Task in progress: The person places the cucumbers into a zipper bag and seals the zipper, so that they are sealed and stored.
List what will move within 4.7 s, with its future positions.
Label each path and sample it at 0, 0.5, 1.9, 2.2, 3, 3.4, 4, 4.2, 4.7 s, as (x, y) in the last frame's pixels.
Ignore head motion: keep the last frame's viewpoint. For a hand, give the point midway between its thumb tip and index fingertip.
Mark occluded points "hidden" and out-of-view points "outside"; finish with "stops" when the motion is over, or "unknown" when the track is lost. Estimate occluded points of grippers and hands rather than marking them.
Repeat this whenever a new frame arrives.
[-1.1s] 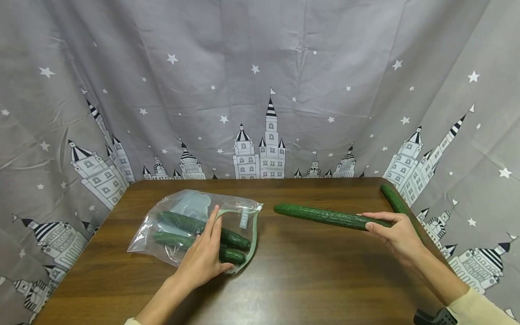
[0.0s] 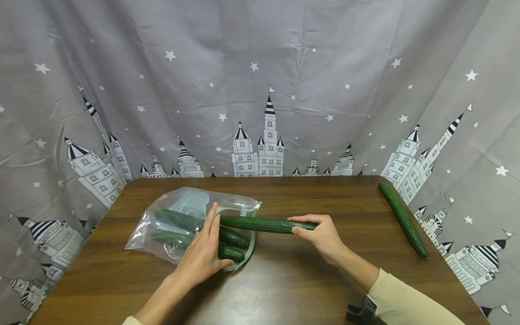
long green cucumber: (264, 225) (248, 220) (229, 221) (224, 220) (208, 217) stops
right hand: (280, 224) (259, 219) (243, 223) (239, 225) (230, 226) (227, 228) (247, 227) (254, 226) (287, 221)

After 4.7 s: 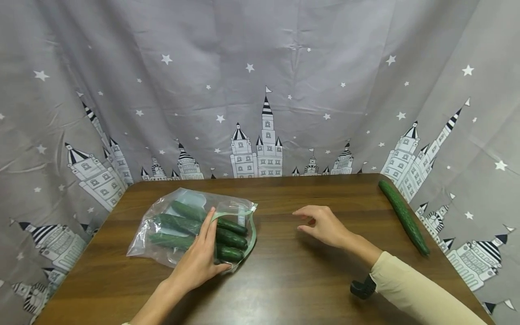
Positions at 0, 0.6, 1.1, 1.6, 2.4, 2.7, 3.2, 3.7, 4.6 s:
long green cucumber: (405, 217) (405, 217) (405, 217) (405, 217) (403, 216) (402, 215) (397, 208) (391, 196) (353, 191)
right hand: (286, 221) (327, 217) (364, 214) (397, 224) (406, 241) (408, 239) (413, 228) (412, 220) (386, 209)

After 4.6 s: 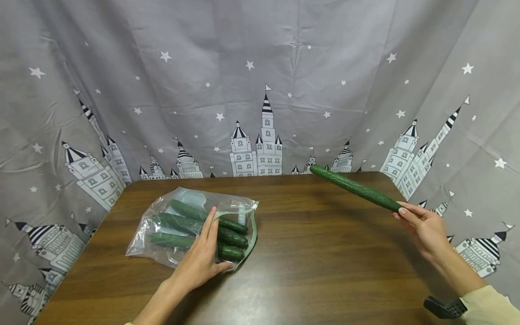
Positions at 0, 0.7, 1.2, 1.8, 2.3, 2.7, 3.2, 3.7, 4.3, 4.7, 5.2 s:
long green cucumber: (357, 189) (334, 194) (320, 210) (293, 227) (269, 222) (249, 218) (233, 213) (223, 211) (217, 210) (211, 206) (213, 205)
right hand: (387, 207) (366, 207) (355, 217) (325, 229) (300, 226) (278, 225) (259, 218) (246, 216) (234, 219) (234, 219) (269, 212)

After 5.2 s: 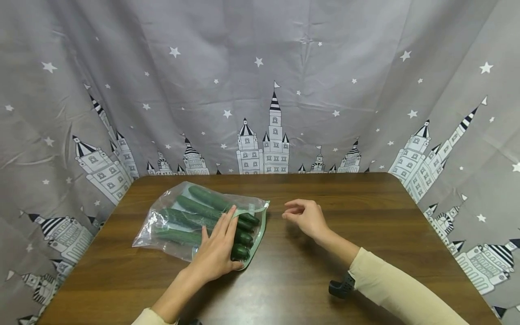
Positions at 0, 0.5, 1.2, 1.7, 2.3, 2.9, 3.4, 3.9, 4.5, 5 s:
left hand: (232, 240) (240, 244) (245, 253) (246, 252) (240, 229) (257, 186) (246, 192) stops
right hand: (274, 210) (296, 208) (270, 215) (259, 211) (254, 217) (256, 212) (256, 198) (256, 192) (255, 199) (255, 205)

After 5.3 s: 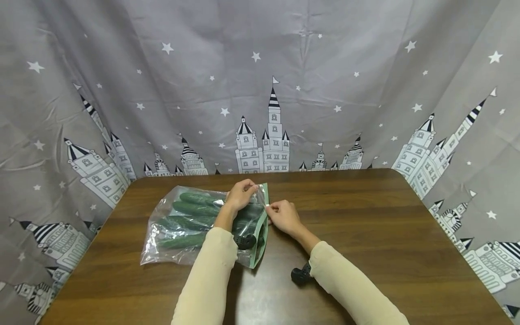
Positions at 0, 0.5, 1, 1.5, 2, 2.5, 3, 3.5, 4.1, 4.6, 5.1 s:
right hand: (255, 209) (255, 218) (253, 223) (253, 229) (252, 233) (251, 235) (252, 240) (253, 244) (254, 250) (256, 258) (259, 264)

